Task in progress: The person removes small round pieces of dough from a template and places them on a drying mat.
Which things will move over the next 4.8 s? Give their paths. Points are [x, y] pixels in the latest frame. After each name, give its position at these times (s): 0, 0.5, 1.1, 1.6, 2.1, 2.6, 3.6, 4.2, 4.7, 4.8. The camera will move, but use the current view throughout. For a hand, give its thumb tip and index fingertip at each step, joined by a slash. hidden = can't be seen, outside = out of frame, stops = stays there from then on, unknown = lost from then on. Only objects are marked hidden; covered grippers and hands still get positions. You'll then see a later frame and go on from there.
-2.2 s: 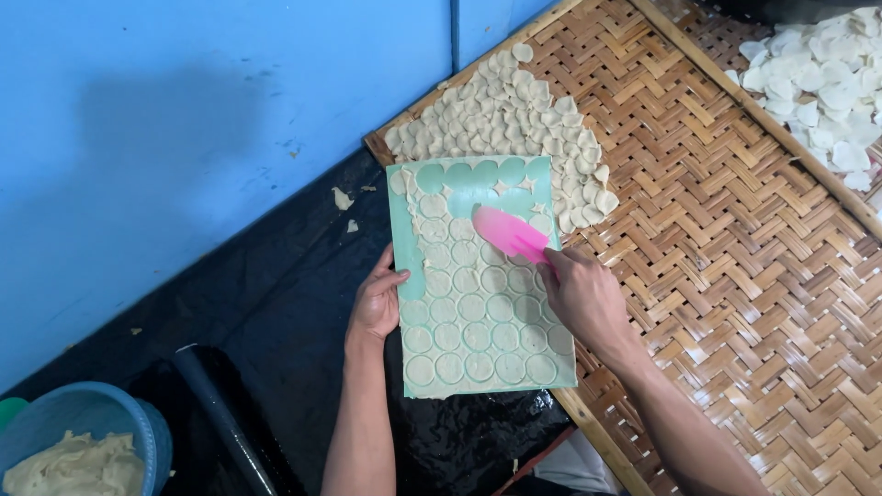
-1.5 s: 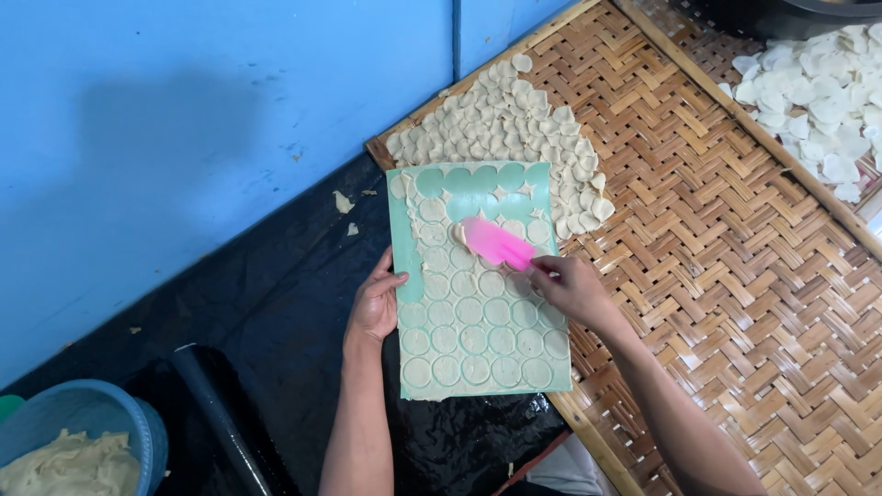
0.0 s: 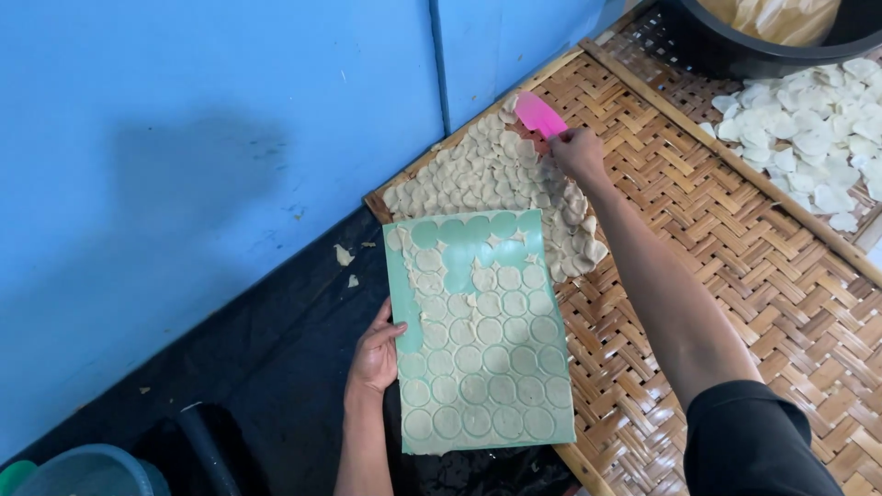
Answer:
pink spatula: [542, 118] [551, 108] [477, 270] [488, 269] [481, 258] [480, 267] [467, 273] [550, 155] [550, 105] [556, 110]
small round dough piece: [427, 259] [427, 259] [427, 259] [427, 259] [427, 259] [427, 259] [427, 268] [514, 130] [518, 94] [523, 99]
right hand: [553, 137]/[557, 141] [566, 135]/[573, 131] [508, 297]/[513, 285] [515, 298]/[524, 289] [507, 291]/[514, 280] [509, 296]/[515, 287] [502, 296]/[498, 299] [566, 182]/[569, 180] [561, 127]/[563, 135] [567, 131]/[570, 136]

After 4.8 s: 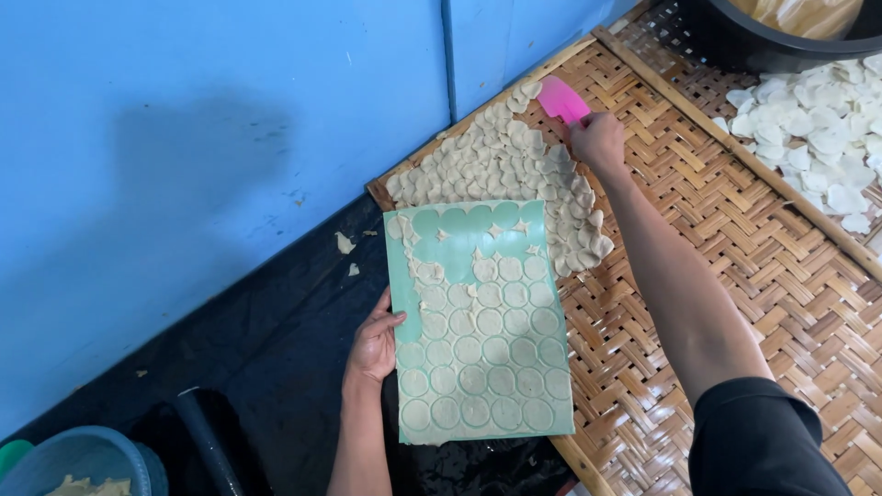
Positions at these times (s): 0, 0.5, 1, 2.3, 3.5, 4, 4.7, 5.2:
pink spatula: [564, 102] [554, 111] [438, 243] [371, 197] [444, 241] [447, 237] stops
small round dough piece: [531, 90] [506, 120] stops
right hand: [575, 123]/[578, 128] [572, 148]/[573, 141] [473, 275]/[474, 261] [406, 228]/[412, 213] [474, 271]/[478, 261] [473, 266]/[482, 271] [469, 261]/[477, 264] [476, 261]/[486, 267]

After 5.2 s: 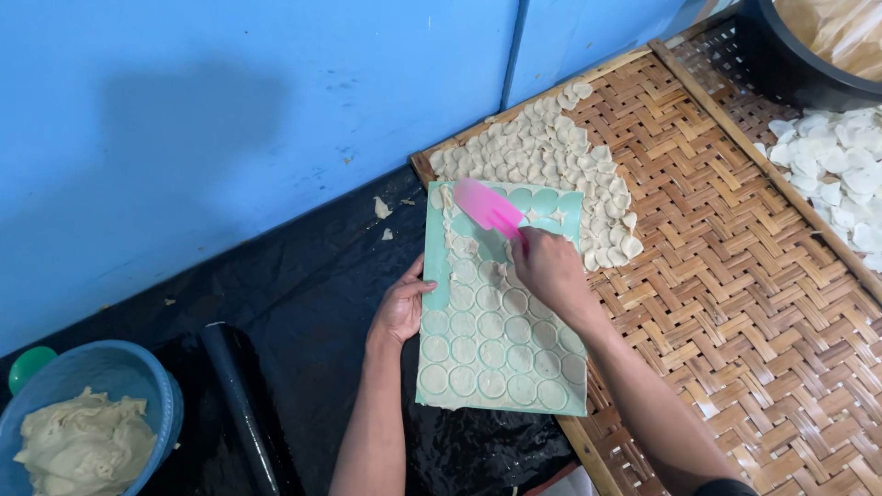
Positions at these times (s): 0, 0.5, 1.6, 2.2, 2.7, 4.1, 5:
pink spatula: [492, 209] [477, 209] [598, 110] [610, 104] [510, 247] [486, 220] [495, 243]
small round dough piece: [437, 197] [437, 196] [570, 92] [577, 83] hidden hidden hidden
right hand: [513, 238]/[520, 245] [505, 240]/[503, 256] [606, 133]/[612, 143] [621, 133]/[634, 134] [539, 282]/[547, 272] [520, 240]/[522, 234] [526, 269]/[532, 262]

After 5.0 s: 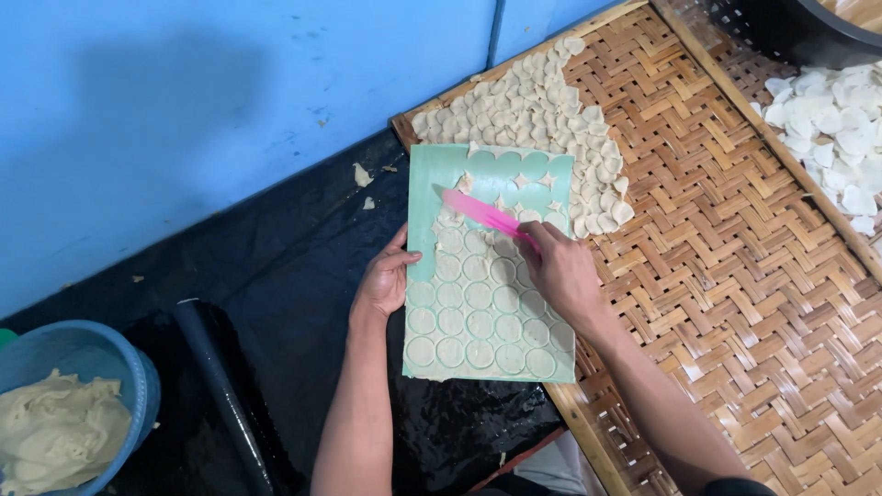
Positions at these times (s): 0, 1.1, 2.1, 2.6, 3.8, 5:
pink spatula: [485, 215] [502, 219] [510, 209] [618, 77] [603, 172] [607, 223]
small round dough piece: [451, 216] [452, 216] [468, 197] [586, 52] [570, 68] hidden
right hand: [517, 241]/[523, 234] [531, 245]/[536, 237] [548, 243]/[539, 248] [624, 109]/[621, 118] [627, 212]/[630, 208] [637, 256]/[641, 246]

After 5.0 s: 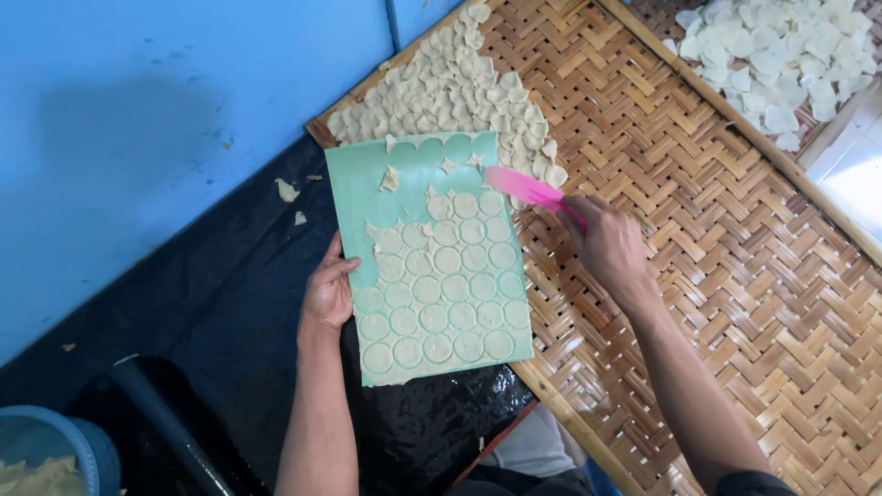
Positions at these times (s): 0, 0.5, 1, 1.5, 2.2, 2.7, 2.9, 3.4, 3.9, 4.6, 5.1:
pink spatula: [528, 189] [528, 196] [543, 199] [540, 205] [523, 208] [533, 69] [517, 55] [518, 56] [511, 202] [505, 215] [527, 135]
small round dough piece: [491, 203] [491, 203] [491, 203] [491, 203] [475, 199] [492, 48] [475, 38] [474, 49] hidden hidden hidden
small round dough piece: [464, 205] [464, 205] [464, 205] [464, 205] [464, 205] [464, 205] [464, 205] [464, 205] [464, 205] [462, 204] [489, 115]
right hand: [560, 216]/[564, 205] [566, 219]/[567, 206] [573, 228]/[578, 215] [568, 231]/[572, 228] [561, 234]/[552, 233] [553, 102]/[547, 110] [535, 83]/[532, 94] [540, 82]/[541, 80] [544, 233]/[547, 221] [535, 242]/[536, 232] [551, 167]/[548, 175]

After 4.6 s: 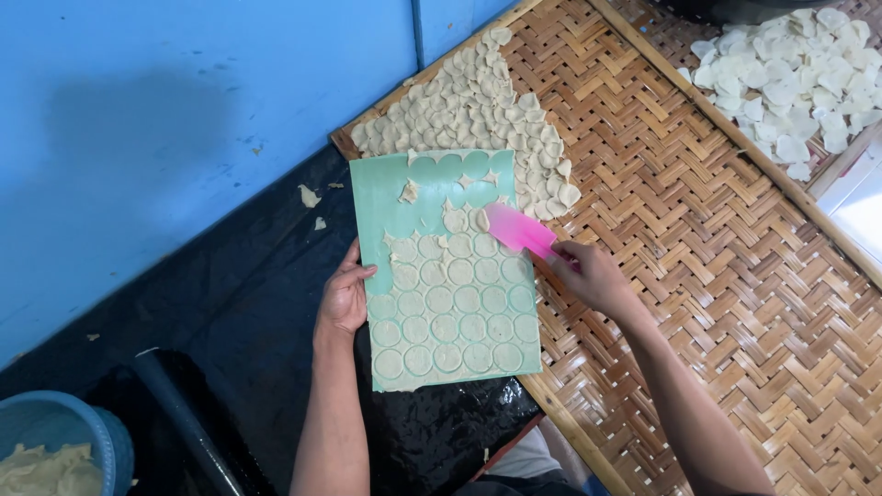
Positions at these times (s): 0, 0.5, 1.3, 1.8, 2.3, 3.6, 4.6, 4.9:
pink spatula: [522, 231] [548, 155] [551, 88] [519, 198] [512, 226] [492, 198] [483, 199] [492, 194]
small round dough piece: [481, 219] [512, 134] [513, 78] stops
small round dough piece: [456, 220] [456, 220] [456, 220] [456, 220] [456, 220] [449, 188] [453, 214] [453, 214]
right hand: [552, 261]/[552, 250] [571, 187]/[567, 194] [566, 115]/[576, 114] [557, 220]/[561, 214] [540, 251]/[549, 245] [529, 225]/[526, 238] [516, 224]/[521, 215] [521, 221]/[529, 213]

